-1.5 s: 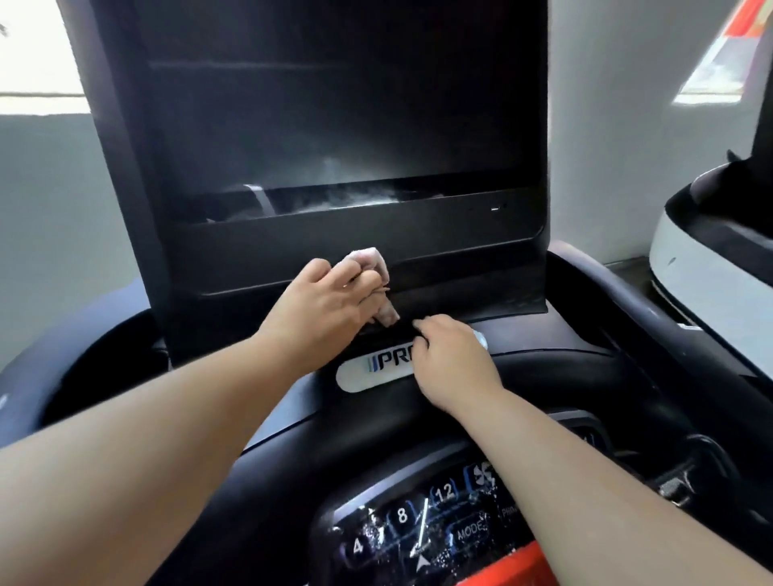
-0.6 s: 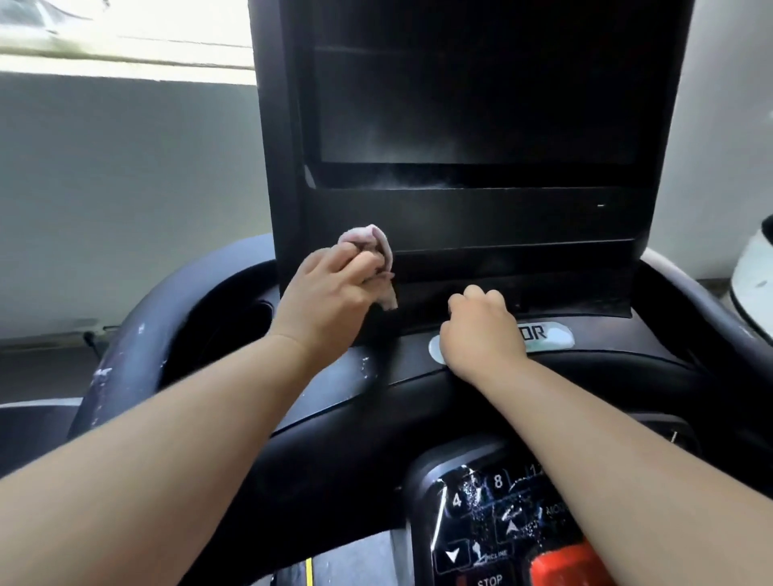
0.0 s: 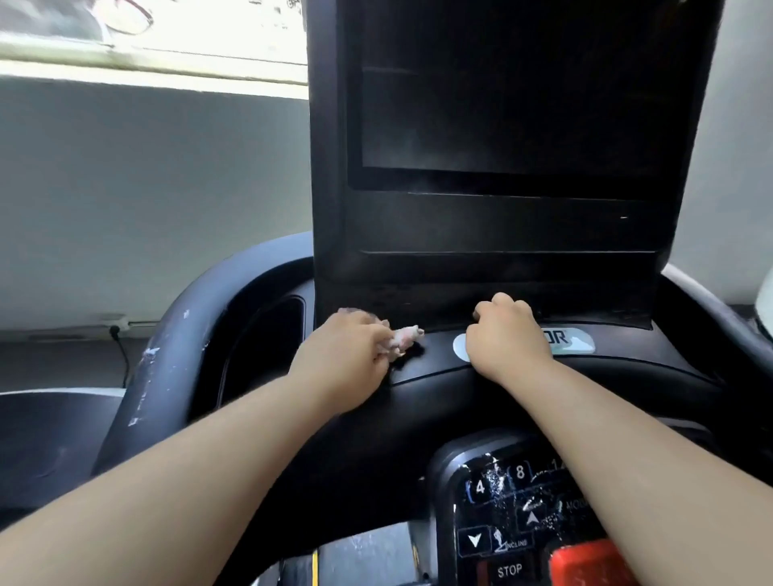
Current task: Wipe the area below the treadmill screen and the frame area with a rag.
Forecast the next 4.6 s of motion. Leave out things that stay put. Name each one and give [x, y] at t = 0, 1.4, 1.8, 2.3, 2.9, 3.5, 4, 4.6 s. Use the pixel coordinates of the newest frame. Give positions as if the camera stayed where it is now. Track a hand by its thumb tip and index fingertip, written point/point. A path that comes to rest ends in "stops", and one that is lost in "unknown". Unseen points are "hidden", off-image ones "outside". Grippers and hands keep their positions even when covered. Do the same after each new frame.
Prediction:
pale pink rag: [393, 337] [316, 305] [294, 275] [331, 323] [316, 271] [320, 180] [327, 230] [318, 186]
left hand: [386, 345]/[402, 339] [324, 339]/[335, 309] [305, 286]/[311, 260] [314, 310]/[318, 321] [298, 276]/[308, 275] [299, 154]/[306, 167] [298, 193]/[311, 201] [318, 158]/[304, 156]
right hand: [482, 319]/[475, 314] [409, 326]/[395, 314] [401, 300]/[386, 272] [364, 263]/[383, 253] [372, 272]/[380, 253] [376, 271]/[377, 253] [412, 265]/[389, 239] [427, 174]/[399, 120]

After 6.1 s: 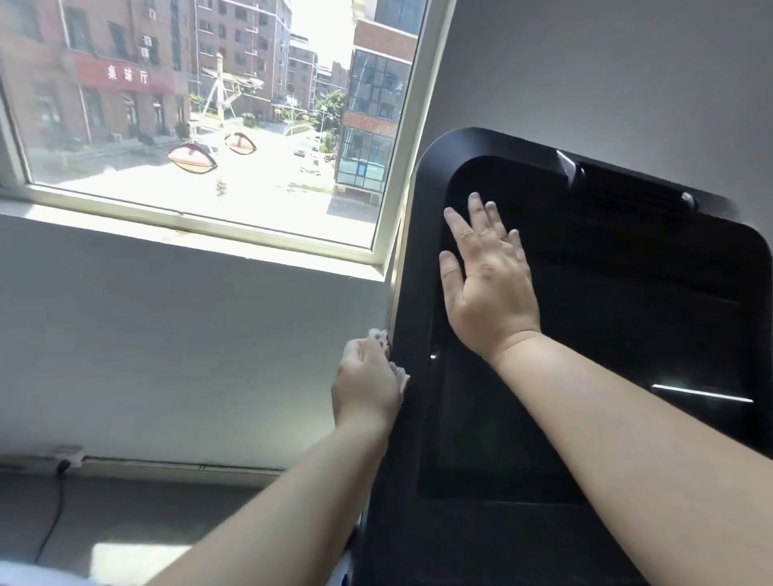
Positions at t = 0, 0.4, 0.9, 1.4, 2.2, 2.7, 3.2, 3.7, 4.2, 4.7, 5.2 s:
pale pink rag: [390, 361] [445, 206] [428, 230] [460, 179] [483, 181] [475, 186] [524, 182] [468, 189] [529, 187] [622, 183] [575, 171]
left hand: [370, 343]/[391, 348] [408, 149]/[407, 167] [428, 170]/[419, 179] [481, 110]/[469, 134] [539, 116]/[510, 143] [517, 107]/[490, 129] [530, 189]/[543, 131] [478, 171]/[475, 172] [550, 181]/[563, 152] [645, 172]/[640, 187] [596, 158]/[594, 174]
right hand: [446, 253]/[447, 208] [484, 165]/[494, 130] [547, 153]/[535, 139] [560, 150]/[541, 139] [562, 152]/[547, 137] [628, 175]/[613, 155] [626, 175]/[612, 154] [628, 175]/[614, 153] [673, 171]/[639, 187] [693, 171]/[662, 164] [699, 195]/[669, 184]

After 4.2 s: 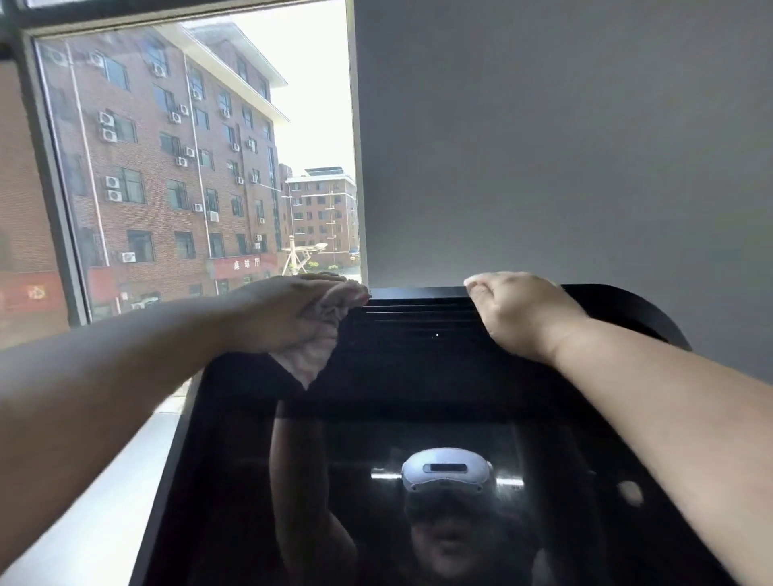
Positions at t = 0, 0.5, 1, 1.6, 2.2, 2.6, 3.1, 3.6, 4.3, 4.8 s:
pale pink rag: [316, 335] [448, 298] [387, 300] [446, 290] [535, 272] [518, 287] [514, 310] [484, 284] [522, 285] [529, 306]
left hand: [335, 324]/[358, 289] [476, 279]/[463, 299] [421, 278]/[400, 300] [447, 326]/[436, 285] [528, 294]/[518, 269] [514, 306]/[519, 259] [469, 340]/[476, 278] [462, 287]/[471, 277] [467, 287]/[468, 281] [469, 287]/[466, 281]
right hand: [473, 279]/[466, 298] [509, 270]/[480, 269] [548, 288]/[521, 281] [547, 289]/[521, 288] [539, 274]/[531, 286] [537, 234]/[499, 258] [509, 315]/[499, 283] [485, 272]/[491, 296] [516, 271]/[524, 292] [534, 327]/[522, 284]

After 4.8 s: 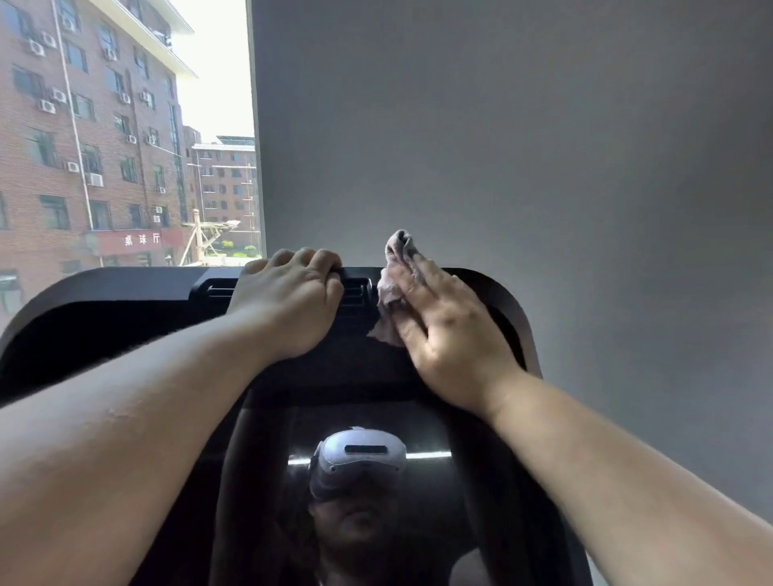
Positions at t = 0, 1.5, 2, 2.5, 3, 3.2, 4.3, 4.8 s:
pale pink rag: [393, 286] [505, 316] [474, 300] [540, 321] [460, 258] [468, 261] [563, 451] [498, 329]
left hand: [337, 267]/[341, 261] [348, 274]/[342, 263] [440, 302]/[431, 262] [461, 323]/[455, 260] [470, 324]/[455, 258] [469, 326]/[449, 262] [540, 440]/[523, 337] [493, 420]/[486, 324]
right hand: [395, 307]/[389, 265] [499, 335]/[513, 278] [464, 309]/[463, 257] [533, 305]/[511, 336] [448, 246]/[450, 266] [454, 246]/[456, 267] [552, 429]/[535, 401] [483, 327]/[518, 285]

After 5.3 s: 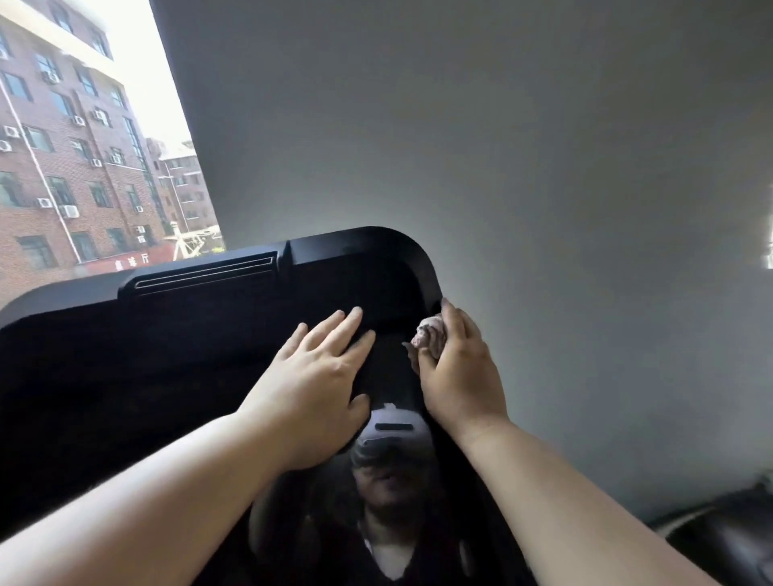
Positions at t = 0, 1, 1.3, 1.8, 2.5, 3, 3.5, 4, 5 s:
pale pink rag: [428, 338] [424, 301] [440, 317] [490, 464] outside [472, 487] outside [527, 551] outside
left hand: [374, 383]/[378, 309] [435, 413]/[414, 320] [427, 427]/[412, 326] [467, 476]/[448, 360] outside/[460, 488] outside/[404, 540] outside outside outside
right hand: [420, 337]/[444, 295] [422, 260]/[405, 298] [437, 289]/[435, 320] [482, 420]/[471, 457] [520, 568]/[503, 532] [462, 483]/[494, 442] [524, 556]/outside [501, 512]/[484, 531] outside

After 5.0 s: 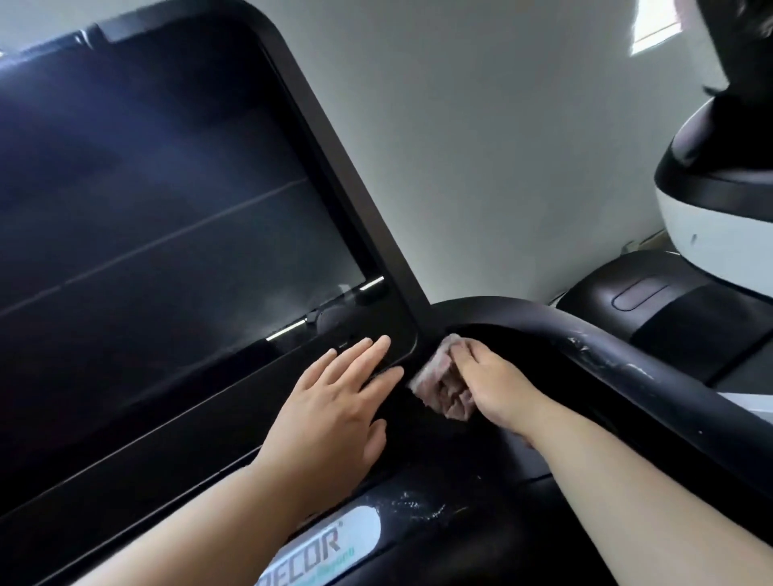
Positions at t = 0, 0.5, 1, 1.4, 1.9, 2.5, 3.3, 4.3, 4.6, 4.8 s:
pale pink rag: [442, 378] [418, 266] [416, 278] [456, 344] [407, 286] [430, 358] [341, 389] [270, 398] [307, 383] [242, 419]
left hand: [382, 427]/[398, 374] [390, 346]/[401, 315] [384, 350]/[398, 321] [378, 359]/[401, 320] [347, 391]/[380, 333] [327, 463]/[361, 423] [263, 480]/[300, 447] [274, 468]/[259, 390] [295, 397]/[293, 391] [233, 447]/[223, 441]
right hand: [448, 345]/[437, 350] [407, 265]/[398, 273] [407, 249]/[392, 261] [454, 337]/[437, 332] [410, 300]/[397, 268] [437, 349]/[441, 348] [372, 415]/[336, 390] [295, 437]/[244, 428] [450, 341]/[425, 331] [444, 333]/[427, 311]

